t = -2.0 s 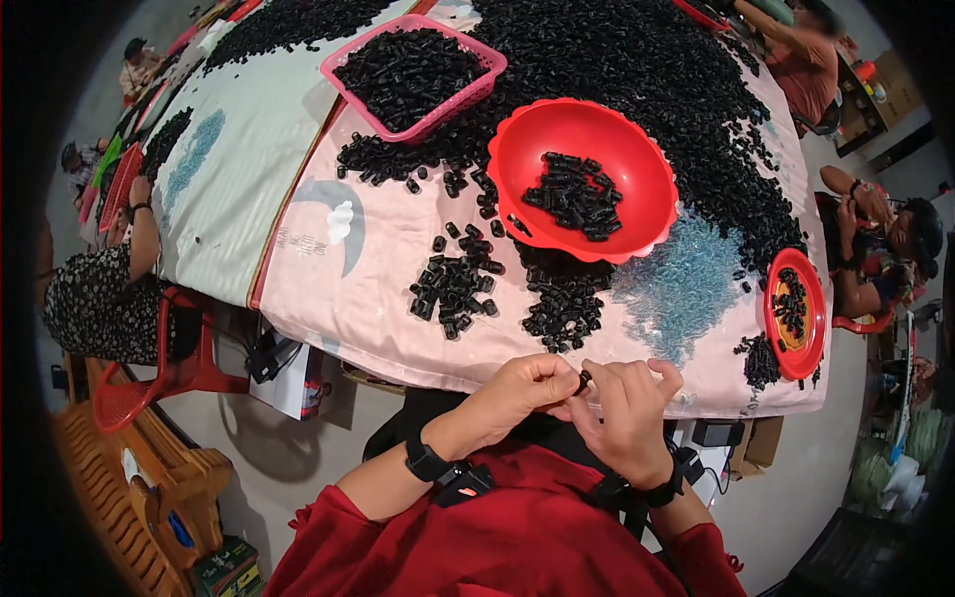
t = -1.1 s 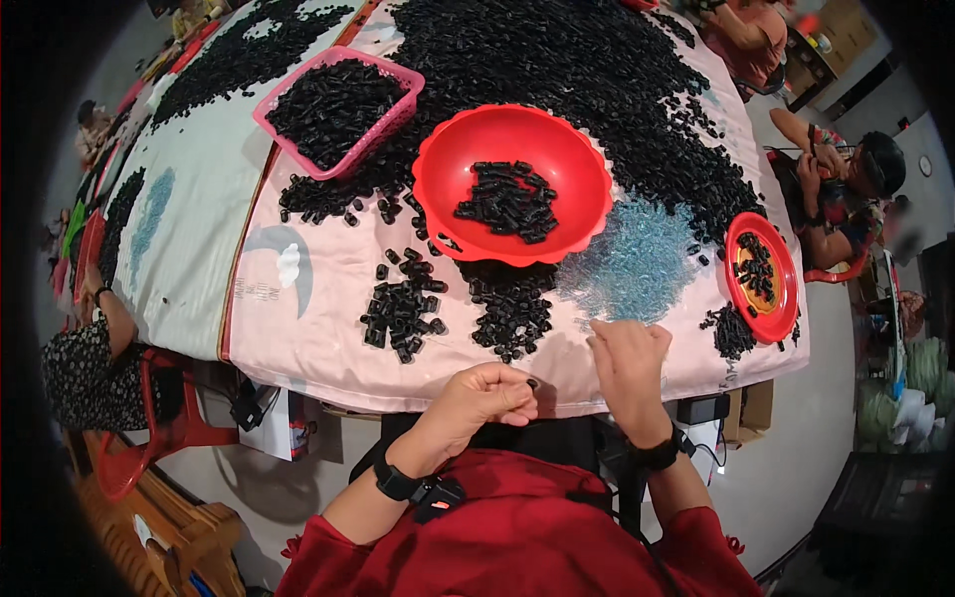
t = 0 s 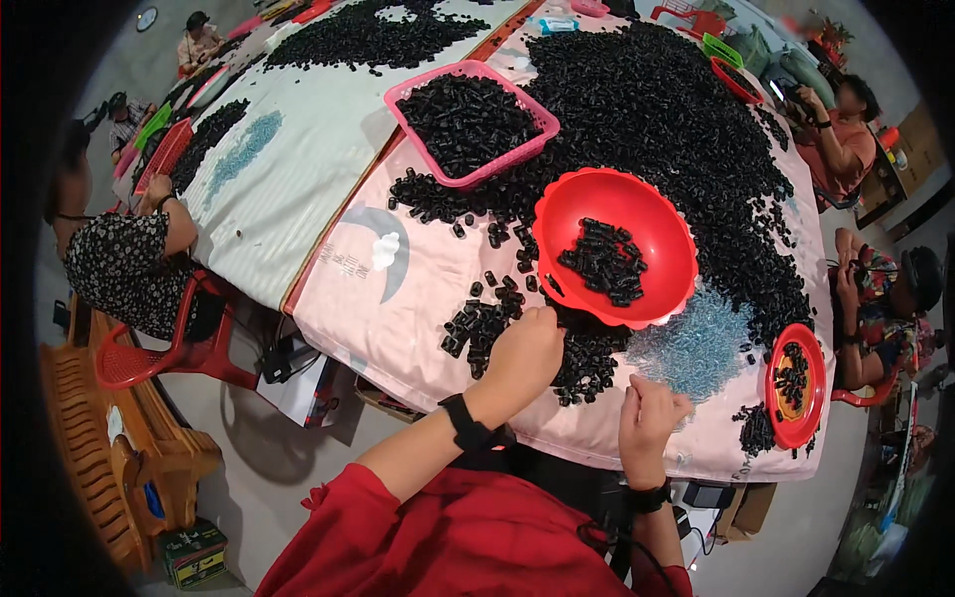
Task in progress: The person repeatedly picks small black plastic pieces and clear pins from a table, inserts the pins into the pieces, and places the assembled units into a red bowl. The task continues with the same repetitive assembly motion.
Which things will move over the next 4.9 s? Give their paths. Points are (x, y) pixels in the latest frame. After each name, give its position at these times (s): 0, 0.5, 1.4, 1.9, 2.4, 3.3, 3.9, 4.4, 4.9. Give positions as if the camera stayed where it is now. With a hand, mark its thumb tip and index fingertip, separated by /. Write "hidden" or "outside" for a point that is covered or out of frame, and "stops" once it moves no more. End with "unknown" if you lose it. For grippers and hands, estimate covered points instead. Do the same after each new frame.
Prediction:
left hand: (563, 332)/(550, 327) (554, 333)/(543, 327) (582, 395)/(580, 402) (567, 402)/(582, 407) (565, 397)/(582, 402) (568, 408)/(578, 410) (569, 418)/(576, 414) (567, 418)/(573, 415) (562, 429)/(569, 425)
right hand: (632, 393)/(634, 380) (630, 395)/(632, 382) (595, 404)/(599, 397) (595, 399)/(591, 369) (596, 403)/(597, 392) (584, 420)/(583, 410) (583, 422)/(585, 410) (578, 426)/(581, 415) (599, 408)/(602, 399)

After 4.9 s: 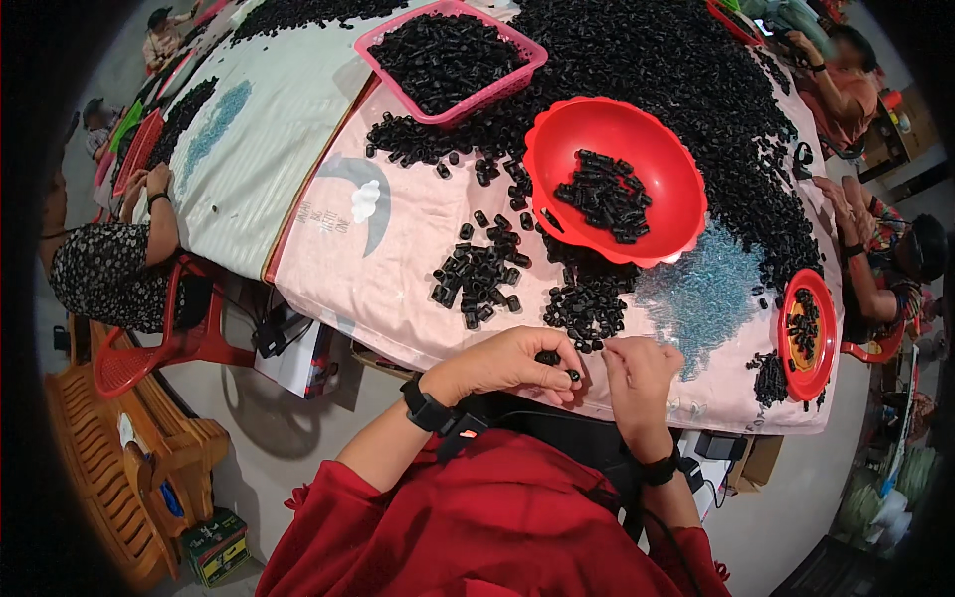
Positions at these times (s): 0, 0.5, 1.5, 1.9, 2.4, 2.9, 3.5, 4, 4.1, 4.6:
small black plastic piece: (573, 376) (573, 377) (591, 368) (592, 369) (594, 369) (599, 372) (592, 385) (581, 384) (582, 380) (577, 374)
tiny black plastic cap: hidden (595, 345) (612, 364) (602, 363) (601, 363) (601, 367) hidden hidden hidden hidden
left hand: (568, 380)/(575, 376) (570, 380)/(577, 376) (588, 372)/(593, 366) (589, 374)/(590, 369) (588, 378)/(588, 372) (591, 374)/(595, 377) (588, 382)/(585, 402) (579, 381)/(581, 394) (579, 378)/(585, 386) (575, 373)/(586, 377)
right hand: (606, 355)/(609, 345) (591, 356)/(600, 348) (615, 368)/(611, 351) (607, 370)/(603, 353) (604, 378)/(603, 356) (590, 394)/(602, 359) (576, 402)/(596, 395) (619, 385)/(626, 348) (654, 362)/(661, 323) (672, 345)/(680, 327)

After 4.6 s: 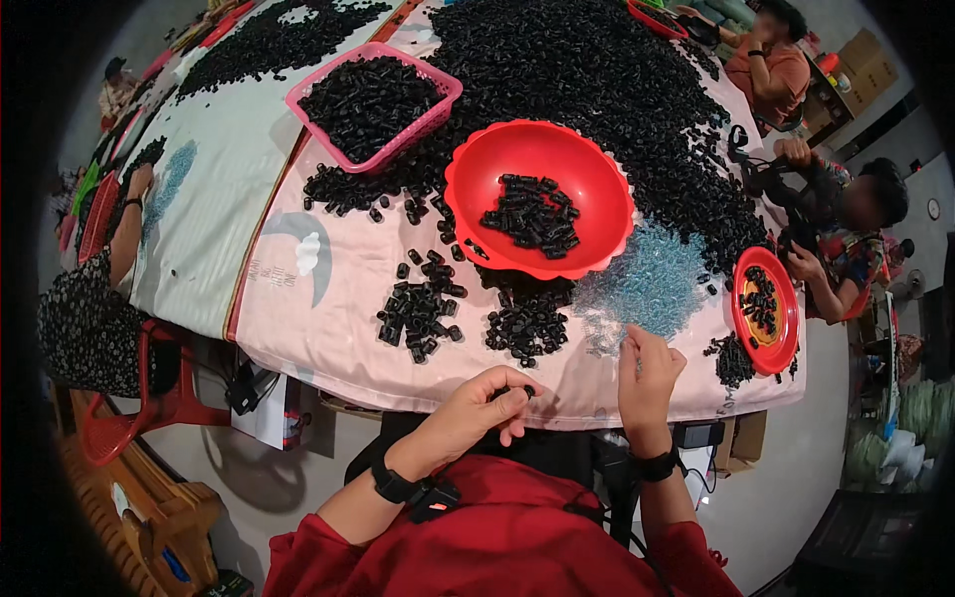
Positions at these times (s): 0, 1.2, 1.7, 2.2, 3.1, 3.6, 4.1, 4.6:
small black plastic piece: (528, 391) (510, 382) hidden hidden hidden hidden hidden hidden
small black plastic piece: hidden hidden hidden hidden hidden hidden (528, 363) (536, 383)
left hand: (524, 390)/(538, 392) (499, 367)/(513, 381) (538, 195)/(532, 192) (469, 243)/(472, 251) (463, 292)/(457, 283) (472, 297)/(466, 286) (518, 372)/(520, 356) (535, 385)/(541, 375)
right hand: (623, 348)/(627, 329) (585, 353)/(593, 355) (569, 356)/(577, 357) (581, 353)/(585, 351) (584, 352)/(586, 341) (584, 353)/(583, 339) (573, 353)/(567, 333) (565, 372)/(563, 360)

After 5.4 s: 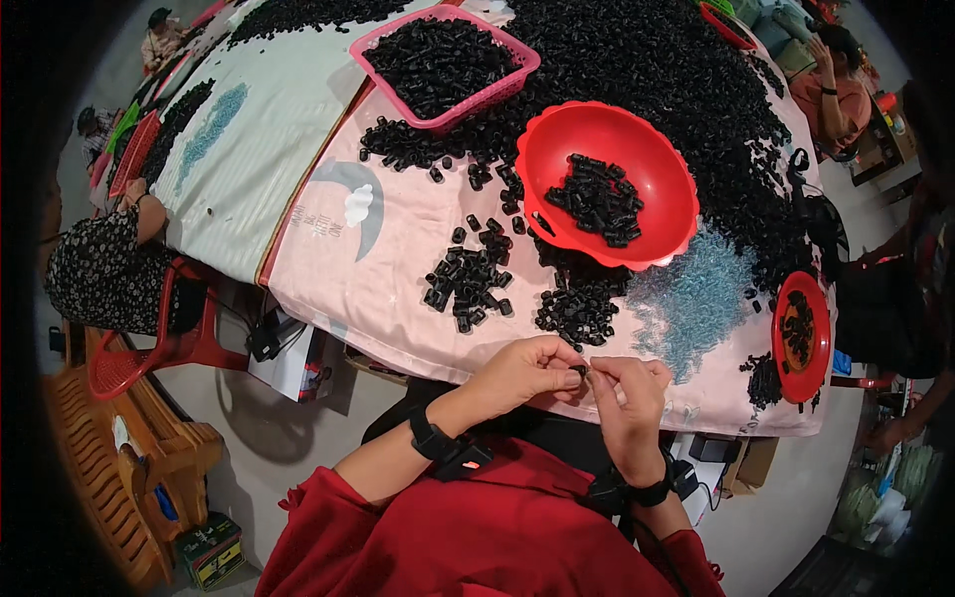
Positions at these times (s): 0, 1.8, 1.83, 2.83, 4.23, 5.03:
small black plastic piece: (579, 372) (578, 372) (578, 372) (584, 372) (574, 361) (551, 362)
left hand: (576, 375)/(580, 368) (577, 376)/(581, 370) (577, 376)/(581, 370) (578, 372)/(581, 376) (570, 360)/(585, 359) (549, 337)/(568, 348)
right hand: (592, 376)/(592, 365) (589, 377)/(594, 366) (588, 378)/(593, 365) (576, 391)/(586, 362) (641, 342)/(643, 331) (629, 341)/(637, 341)

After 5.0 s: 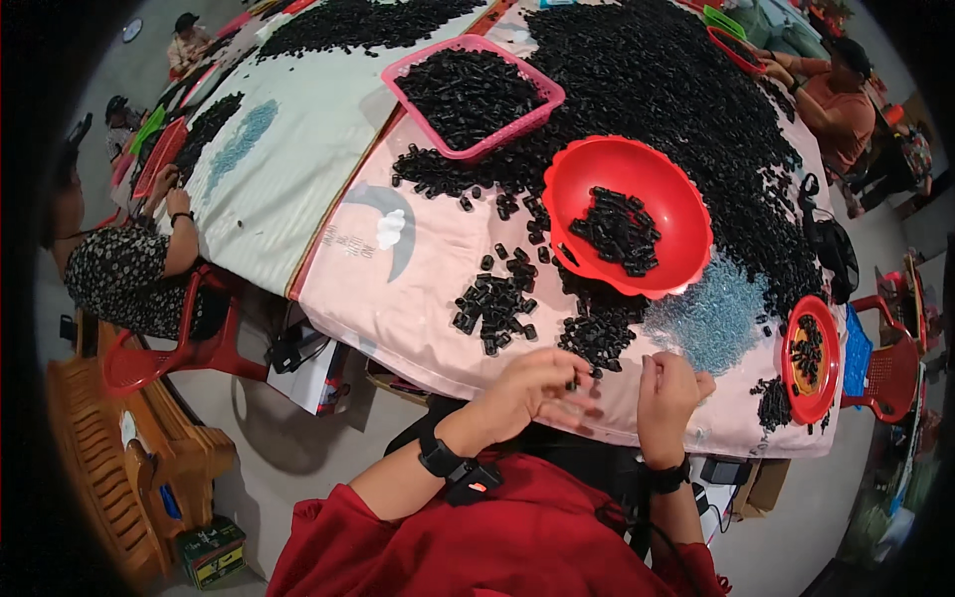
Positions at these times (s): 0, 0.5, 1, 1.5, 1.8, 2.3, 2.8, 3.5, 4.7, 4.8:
small black plastic piece: hidden hidden (574, 391) (580, 382) (590, 380) stops
left hand: (570, 360)/(587, 370) (541, 341)/(524, 327) (579, 374)/(591, 379) (578, 362)/(587, 379) (587, 376)/(592, 379) (590, 385)/(594, 385) (590, 384)/(593, 387) (588, 390)/(593, 391) (590, 382)/(593, 391) (590, 382)/(593, 391)
right hand: (645, 365)/(652, 364) (645, 366)/(649, 358) (633, 375)/(637, 365) (626, 383)/(629, 376) (615, 387)/(617, 379) (602, 391)/(596, 377) (604, 393)/(599, 379) (635, 341)/(637, 330) (607, 384)/(604, 373) (607, 384)/(604, 374)

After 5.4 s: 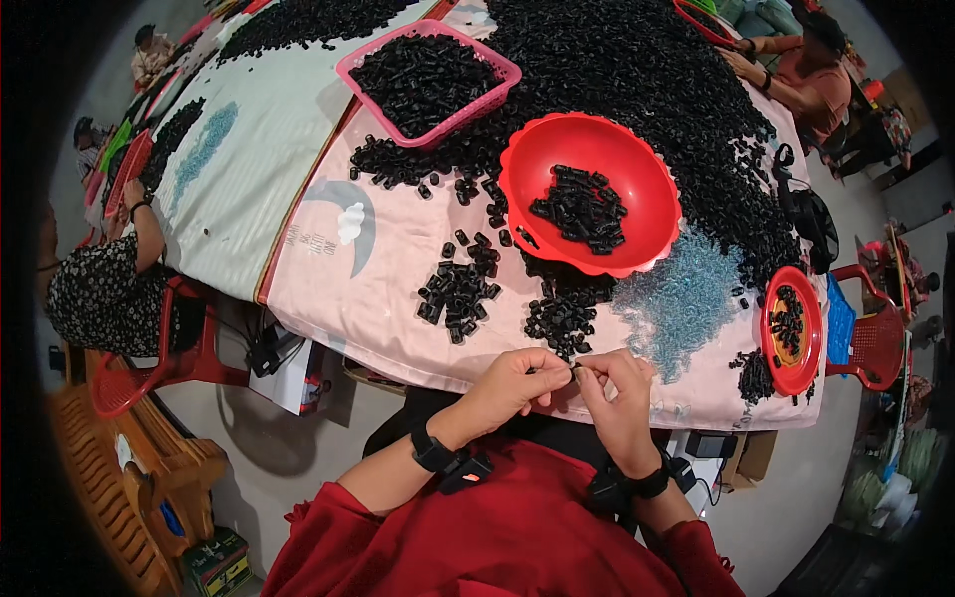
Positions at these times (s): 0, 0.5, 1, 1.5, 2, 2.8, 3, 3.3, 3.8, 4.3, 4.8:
small black plastic piece: (571, 369) (575, 373) (576, 377) (566, 376) (555, 386) (569, 398) (572, 401) (577, 383) (576, 381) hidden hidden
left hand: (567, 372)/(568, 379) (570, 372)/(571, 382) (567, 371)/(570, 382) (560, 371)/(560, 379) (551, 376)/(538, 392) (569, 394)/(549, 410) (569, 388)/(558, 405) (569, 376)/(561, 396) (572, 375)/(559, 393) (592, 241)/(580, 227) (594, 227)/(595, 194)
right hand: (579, 375)/(580, 369) (580, 376)/(580, 371) (569, 398)/(578, 369) (555, 399)/(573, 371) (549, 405)/(569, 400) (556, 417)/(578, 416) (559, 412)/(580, 407) (564, 403)/(582, 376) (568, 404)/(581, 369) (647, 353)/(684, 320) (674, 328)/(679, 306)

